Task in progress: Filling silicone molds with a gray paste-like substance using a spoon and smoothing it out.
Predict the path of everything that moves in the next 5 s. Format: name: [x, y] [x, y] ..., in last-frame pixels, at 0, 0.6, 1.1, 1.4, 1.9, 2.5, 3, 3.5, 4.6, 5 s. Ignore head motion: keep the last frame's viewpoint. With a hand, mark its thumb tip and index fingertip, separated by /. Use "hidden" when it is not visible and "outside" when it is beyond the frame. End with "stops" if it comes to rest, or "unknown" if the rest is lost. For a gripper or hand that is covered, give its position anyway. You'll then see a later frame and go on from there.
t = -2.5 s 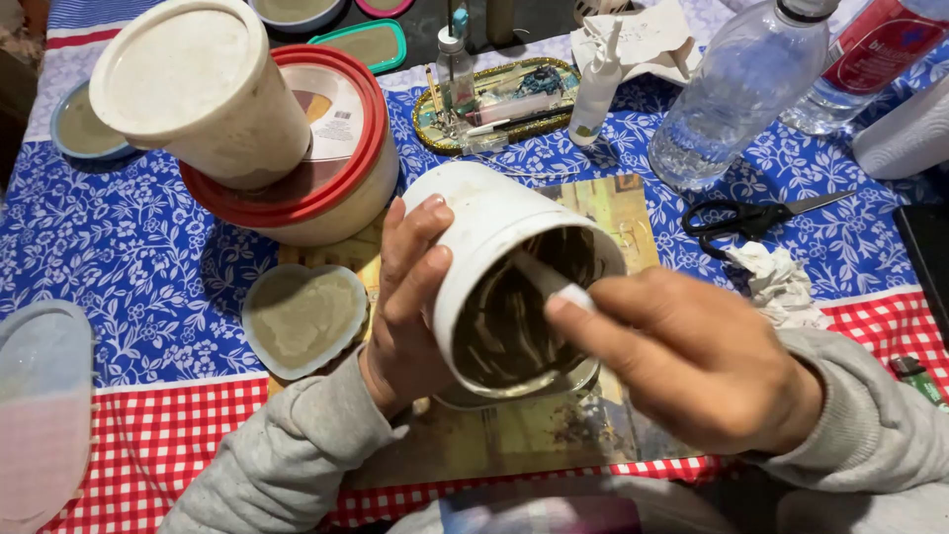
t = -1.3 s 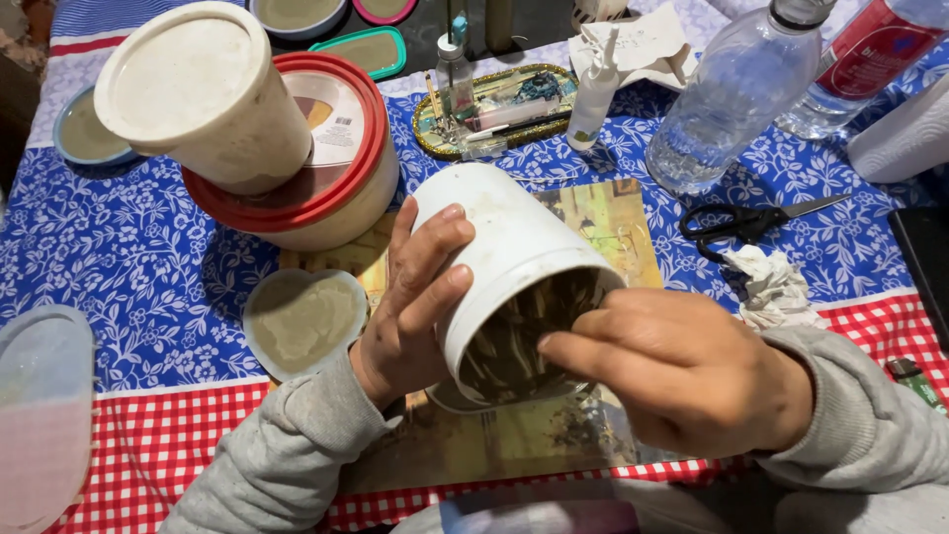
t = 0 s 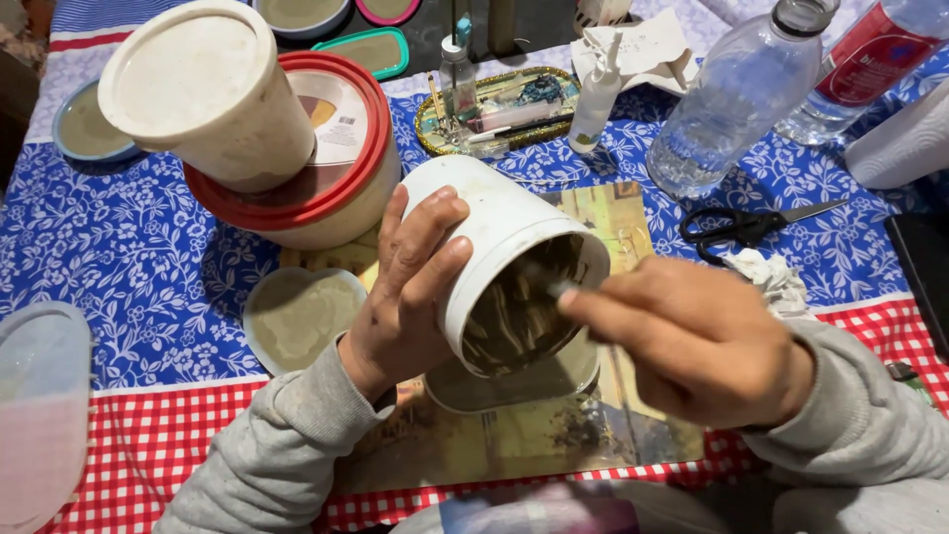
white plastic mixing tub: [501, 261] [499, 265] [483, 253] [477, 253] [463, 235] [474, 247] [473, 245] [454, 214] [400, 172] [424, 190]
metal spoon: [555, 286] [551, 295] [562, 311] [548, 313] [570, 325] [570, 327] [569, 310] [586, 332] [605, 346] [631, 323]
left hand: [511, 304]/[459, 247] [499, 296]/[501, 250] [482, 289]/[453, 259] [470, 285]/[433, 263] [479, 283]/[421, 258] [480, 299]/[438, 280] [483, 300]/[444, 275] [469, 259]/[440, 239] [441, 227]/[371, 182] [463, 242]/[405, 189]
right hand: [618, 337]/[570, 301] [609, 329]/[563, 292] [575, 322]/[565, 295] [567, 326]/[562, 305] [653, 332]/[621, 321] [605, 340]/[592, 314] [607, 326]/[595, 293] [640, 351]/[609, 338] [688, 408]/[673, 362] [737, 334]/[719, 325]

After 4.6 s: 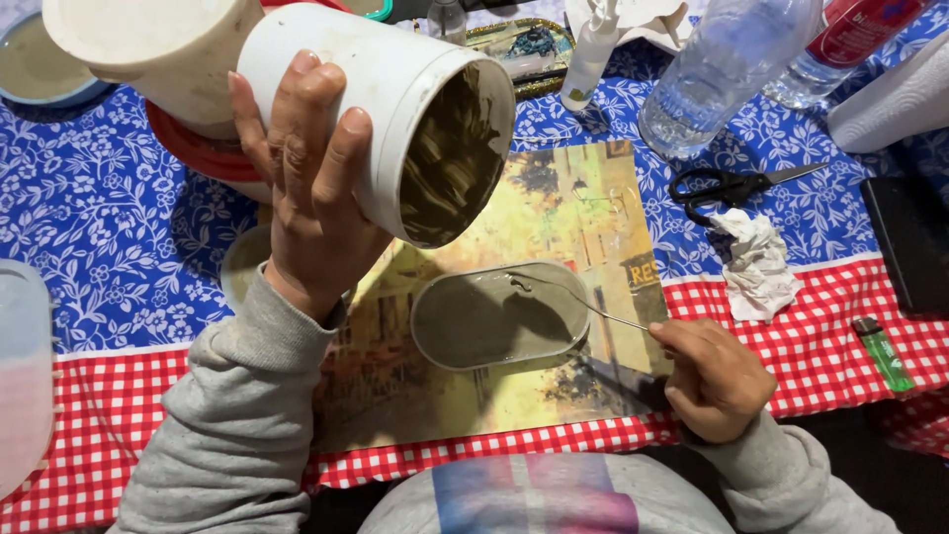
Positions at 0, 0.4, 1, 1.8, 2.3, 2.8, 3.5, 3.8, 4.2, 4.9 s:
white plastic mixing tub: [385, 122] [413, 142] [479, 200] [472, 197] [479, 204] [479, 202] [444, 162] stops
metal spoon: [596, 310] [622, 287] [585, 236] [606, 271] [592, 263] [617, 258] [606, 318] [597, 316] [597, 305] [621, 286]
left hand: [430, 186]/[355, 129] [453, 202]/[394, 139] [469, 226]/[480, 220] [460, 220]/[480, 225] [470, 226]/[487, 221] [469, 226]/[493, 218] [436, 193]/[447, 168] [434, 190]/[449, 165] [430, 191]/[447, 164] [438, 188]/[447, 165]
right hand: [676, 370]/[665, 325] [727, 297]/[709, 287] [633, 234]/[610, 221] [679, 259]/[664, 254] [657, 262]/[644, 253] [703, 245]/[686, 241] [713, 343]/[690, 317] [687, 355]/[662, 324] [684, 347]/[657, 315] [729, 298]/[712, 293]

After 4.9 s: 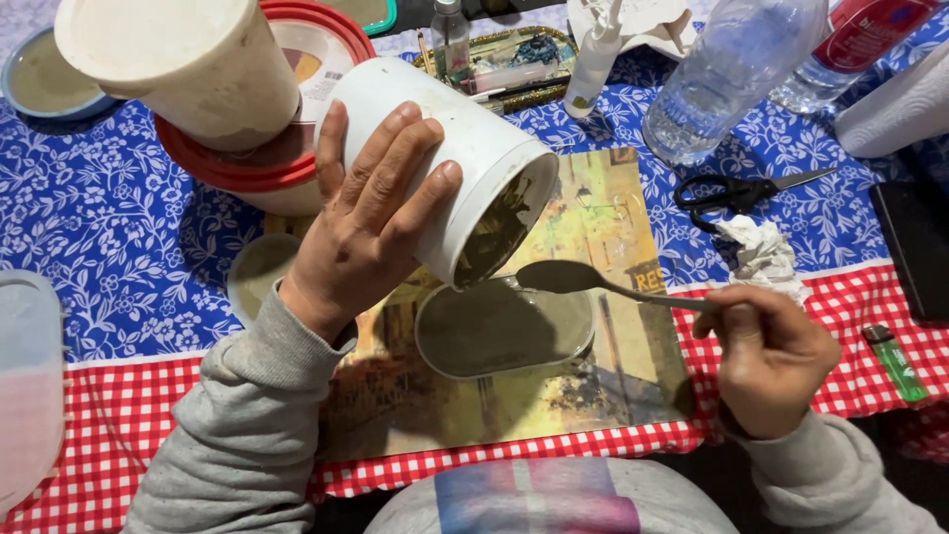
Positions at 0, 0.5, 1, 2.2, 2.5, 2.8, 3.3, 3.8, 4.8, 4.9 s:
white plastic mixing tub: [440, 169] [471, 210] [477, 222] [460, 195] [453, 198] [459, 201] [462, 194] [483, 214] [495, 230] [495, 232]
metal spoon: [623, 291] [590, 232] [612, 279] [611, 303] [589, 329] [596, 332] [629, 293] [642, 239] [530, 233] [527, 233]
left hand: [440, 194]/[450, 171] [462, 243]/[487, 195] [464, 242]/[502, 203] [468, 241]/[481, 186] [472, 240]/[386, 128] [471, 246]/[392, 134] [472, 245]/[421, 150] [488, 280]/[457, 162] [495, 288]/[453, 167] [495, 289]/[455, 166]
right hand: [730, 302]/[713, 298] [674, 251]/[650, 219] [723, 276]/[693, 262] [713, 287]/[692, 286] [680, 372]/[660, 334] [687, 371]/[670, 335] [757, 283]/[737, 276] [790, 243]/[778, 220] [570, 285]/[542, 237] [584, 288]/[540, 246]

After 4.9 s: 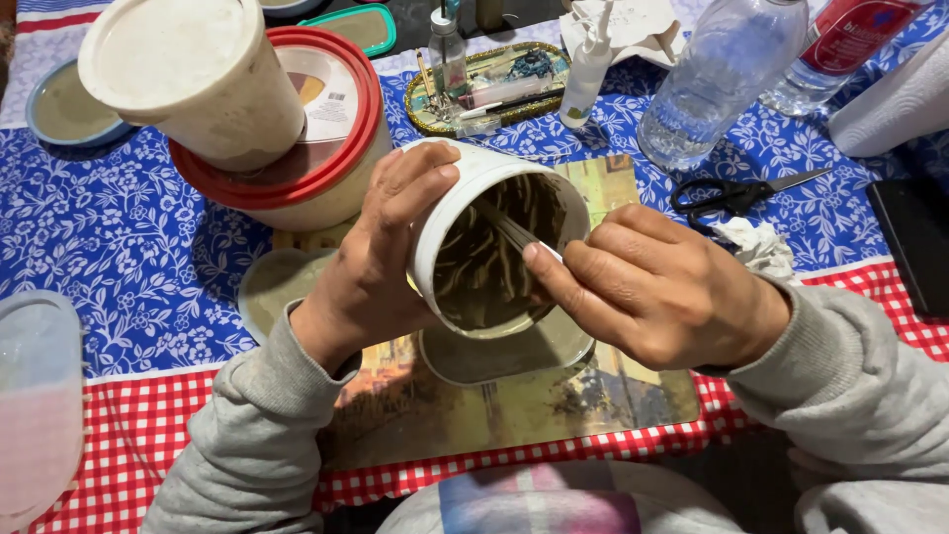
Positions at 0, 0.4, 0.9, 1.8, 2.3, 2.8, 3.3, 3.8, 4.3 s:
white plastic mixing tub: [489, 234] [498, 245] [507, 253] [491, 235] [495, 238] [493, 228] [483, 230] [482, 245] [481, 239]
metal spoon: [519, 234] [513, 269] [557, 229] [530, 276] [545, 273] [559, 270] [564, 219] [557, 239] [551, 256]
left hand: [492, 291]/[448, 172] [499, 302]/[466, 190] [499, 305]/[473, 195] [490, 268]/[438, 192] [490, 277]/[456, 194] [491, 278]/[474, 185] [493, 292]/[489, 188] [477, 320]/[506, 195] [492, 296]/[499, 192]
right hand: [576, 286]/[531, 246] [568, 304]/[532, 277] [593, 271]/[562, 238] [571, 316]/[544, 273] [586, 320]/[558, 283] [601, 286]/[578, 260] [603, 262]/[584, 219] [597, 270]/[557, 242] [596, 270]/[567, 248]

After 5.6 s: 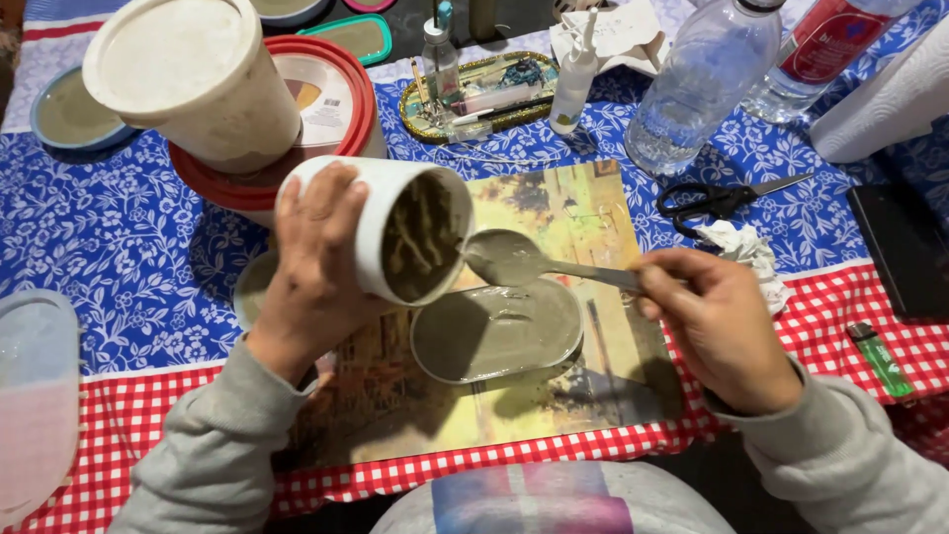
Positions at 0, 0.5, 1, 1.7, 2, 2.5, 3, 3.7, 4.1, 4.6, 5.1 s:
white plastic mixing tub: [383, 227] [370, 229] [384, 233] [463, 281] [481, 298] [487, 291] [486, 285] [472, 274] [460, 259] [459, 253] [457, 243]
metal spoon: [566, 268] [593, 332] [598, 323] [567, 276] [511, 295] [518, 328] [538, 309] [535, 327] [536, 322] [546, 304] [564, 286]
left hand: [417, 286]/[358, 193] [400, 275]/[327, 190] [412, 282]/[349, 194] [466, 337]/[415, 233] [478, 346]/[436, 239] [475, 337]/[445, 247] [476, 330]/[456, 249] [467, 315]/[454, 246] [458, 288]/[417, 229] [458, 287]/[453, 230] [452, 272]/[456, 215]
right hand: [644, 280]/[626, 273] [673, 359]/[655, 337] [677, 353]/[659, 330] [692, 294]/[663, 249] [560, 336]/[537, 307] [565, 359]/[536, 322] [592, 331]/[553, 304] [562, 340]/[540, 312] [587, 335]/[576, 316] [583, 311]/[577, 296] [628, 286]/[616, 276]

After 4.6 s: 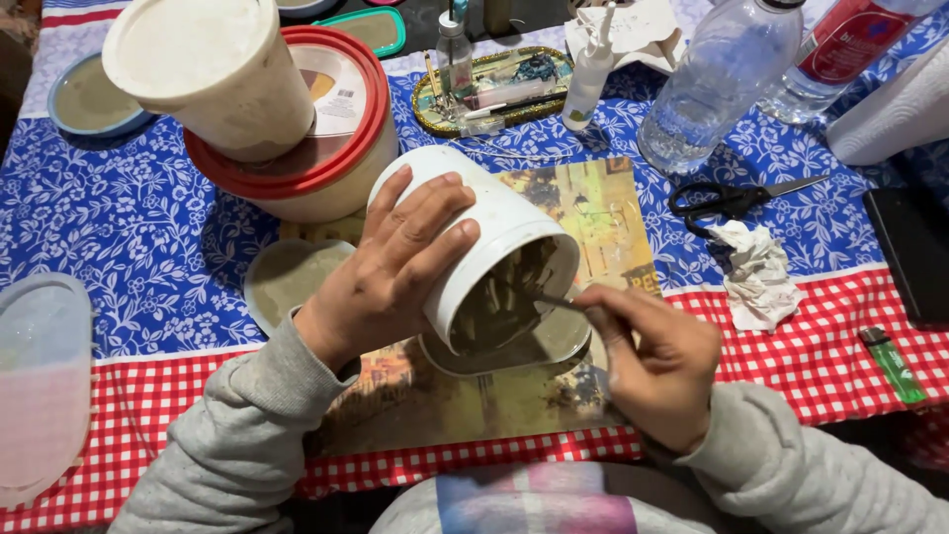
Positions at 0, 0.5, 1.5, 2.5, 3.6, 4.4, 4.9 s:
white plastic mixing tub: [473, 248] [471, 237] [465, 222] [439, 211] [449, 208] [466, 239] [457, 235]
metal spoon: [558, 301] [576, 283] [598, 307] [627, 306] [600, 300] [567, 228] [584, 250]
left hand: [470, 281]/[469, 224] [464, 267]/[472, 209] [457, 274]/[482, 191] [443, 286]/[451, 176] [452, 254]/[473, 174] [461, 288]/[499, 200] [451, 305]/[491, 195]
right hand: [595, 309]/[589, 294] [641, 286]/[629, 275] [669, 300]/[646, 305] [731, 300]/[715, 294] [678, 291]/[668, 281] [615, 232]/[590, 216] [650, 256]/[621, 241]

